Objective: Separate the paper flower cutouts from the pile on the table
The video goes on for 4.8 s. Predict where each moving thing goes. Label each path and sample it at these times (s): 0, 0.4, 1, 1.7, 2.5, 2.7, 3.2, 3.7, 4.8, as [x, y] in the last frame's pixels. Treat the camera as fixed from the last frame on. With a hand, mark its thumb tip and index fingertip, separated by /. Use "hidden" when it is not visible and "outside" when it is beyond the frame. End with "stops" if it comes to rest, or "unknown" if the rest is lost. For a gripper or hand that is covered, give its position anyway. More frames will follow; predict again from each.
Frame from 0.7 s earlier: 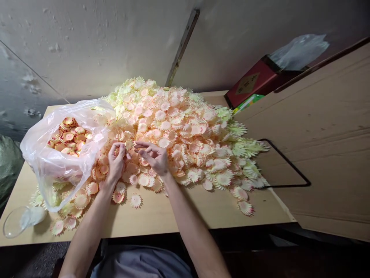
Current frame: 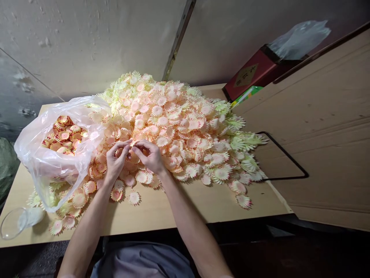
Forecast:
stack of pink paper flower cutouts: [131, 144] [132, 144] [133, 144] [134, 145] [134, 146] [134, 146] [128, 148] [116, 142] [125, 147]
pink paper flower cutout: hidden hidden hidden hidden hidden hidden [131, 149] [136, 160] hidden
left hand: [130, 147]/[131, 147] [130, 147]/[131, 148] [132, 148]/[133, 148] [133, 148]/[134, 147] [133, 149]/[133, 147] [134, 149]/[134, 147] [124, 144]/[125, 148] [117, 141]/[119, 143] [125, 144]/[125, 148]
right hand: [133, 148]/[132, 149] [132, 150]/[133, 151] [134, 150]/[134, 151] [134, 150]/[133, 152] [134, 150]/[133, 152] [135, 150]/[134, 152] [137, 154]/[138, 159] [146, 157]/[146, 164] [141, 146]/[142, 153]

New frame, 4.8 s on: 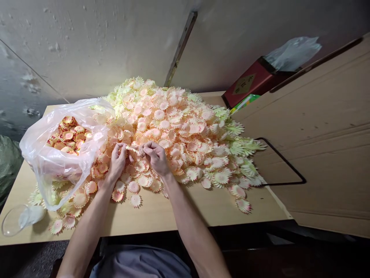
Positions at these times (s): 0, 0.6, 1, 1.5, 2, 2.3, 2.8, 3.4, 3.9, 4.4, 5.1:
stack of pink paper flower cutouts: [128, 148] [124, 146] [131, 146] [135, 148] [137, 149] [137, 148] [138, 148] [138, 149] [138, 148] [138, 149] [134, 147]
left hand: [128, 145]/[128, 149] [127, 145]/[126, 148] [129, 147]/[130, 150] [135, 151]/[134, 149] [137, 151]/[136, 150] [137, 150]/[137, 151] [139, 151]/[138, 150] [139, 152]/[138, 151] [139, 152]/[138, 151] [139, 153]/[139, 151] [132, 147]/[131, 151]
right hand: [143, 148]/[145, 154] [139, 152]/[144, 161] [134, 150]/[134, 150] [137, 153]/[136, 153] [139, 154]/[138, 154] [139, 153]/[137, 154] [139, 151]/[138, 153] [139, 152]/[137, 154] [139, 152]/[137, 154] [139, 152]/[137, 155] [142, 150]/[141, 153]

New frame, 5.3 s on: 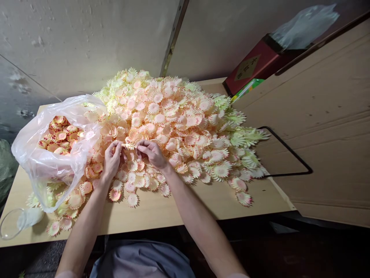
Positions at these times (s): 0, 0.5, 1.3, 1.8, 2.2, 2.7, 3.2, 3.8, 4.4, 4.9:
left hand: [122, 143]/[123, 148] [125, 145]/[126, 148] [124, 144]/[125, 147] [125, 145]/[122, 147] [126, 145]/[125, 149] [125, 146]/[125, 145] [130, 149]/[131, 147] [131, 148]/[131, 148] [133, 150]/[132, 150] [130, 148]/[129, 148]
right hand: [138, 147]/[137, 150] [138, 145]/[138, 151] [133, 148]/[137, 151] [131, 154]/[136, 149] [135, 154]/[142, 151] [132, 155]/[134, 153] [133, 150]/[133, 151] stops

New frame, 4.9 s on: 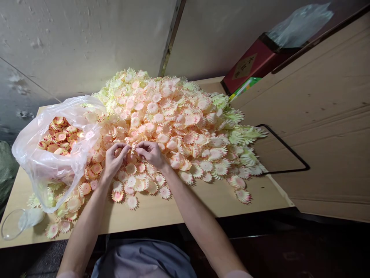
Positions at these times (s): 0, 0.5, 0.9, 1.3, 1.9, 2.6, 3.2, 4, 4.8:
left hand: [129, 147]/[129, 148] [128, 149]/[125, 137] [133, 153]/[129, 148] [132, 151]/[131, 145] [133, 152]/[133, 146] [134, 153]/[132, 147] [124, 144]/[122, 148] [122, 143]/[122, 147] [131, 149]/[130, 146]

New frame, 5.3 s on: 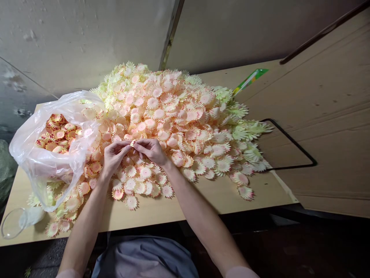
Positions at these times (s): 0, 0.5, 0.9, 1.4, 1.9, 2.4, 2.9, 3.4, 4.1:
pink paper flower cutout: hidden hidden hidden [134, 144] [143, 142] hidden hidden hidden hidden
left hand: [131, 147]/[131, 144] [132, 149]/[132, 145] [133, 149]/[132, 145] [126, 144]/[123, 145] [126, 144]/[123, 141] [131, 149]/[131, 142] [132, 149]/[132, 143] [126, 145]/[127, 140] [133, 150]/[130, 143]
right hand: [135, 147]/[131, 147] [135, 147]/[132, 147] [135, 147]/[134, 149] [139, 146]/[138, 147] [143, 139]/[151, 149] [135, 148]/[133, 148] [136, 147]/[133, 147] [134, 146]/[138, 144] [135, 145]/[135, 144]

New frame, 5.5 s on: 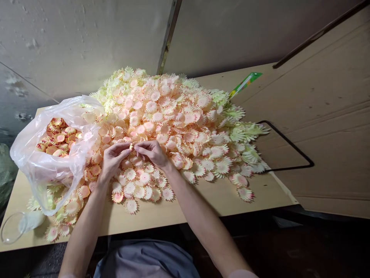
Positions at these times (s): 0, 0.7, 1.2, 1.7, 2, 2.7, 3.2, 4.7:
stack of pink paper flower cutouts: [132, 147] [133, 148] [129, 148] [124, 146] [130, 148] [129, 149] [127, 143] [133, 146]
left hand: [131, 151]/[129, 144] [133, 153]/[132, 147] [126, 147]/[125, 149] [126, 146]/[124, 148] [132, 151]/[129, 150] [128, 147]/[121, 150] [122, 144]/[117, 145] [130, 149]/[130, 148]
right hand: [136, 148]/[133, 151] [135, 151]/[134, 151] [137, 151]/[136, 152] [138, 152]/[138, 153] [131, 154]/[134, 154] [133, 151]/[138, 155] [136, 147]/[141, 154] [132, 152]/[131, 152]

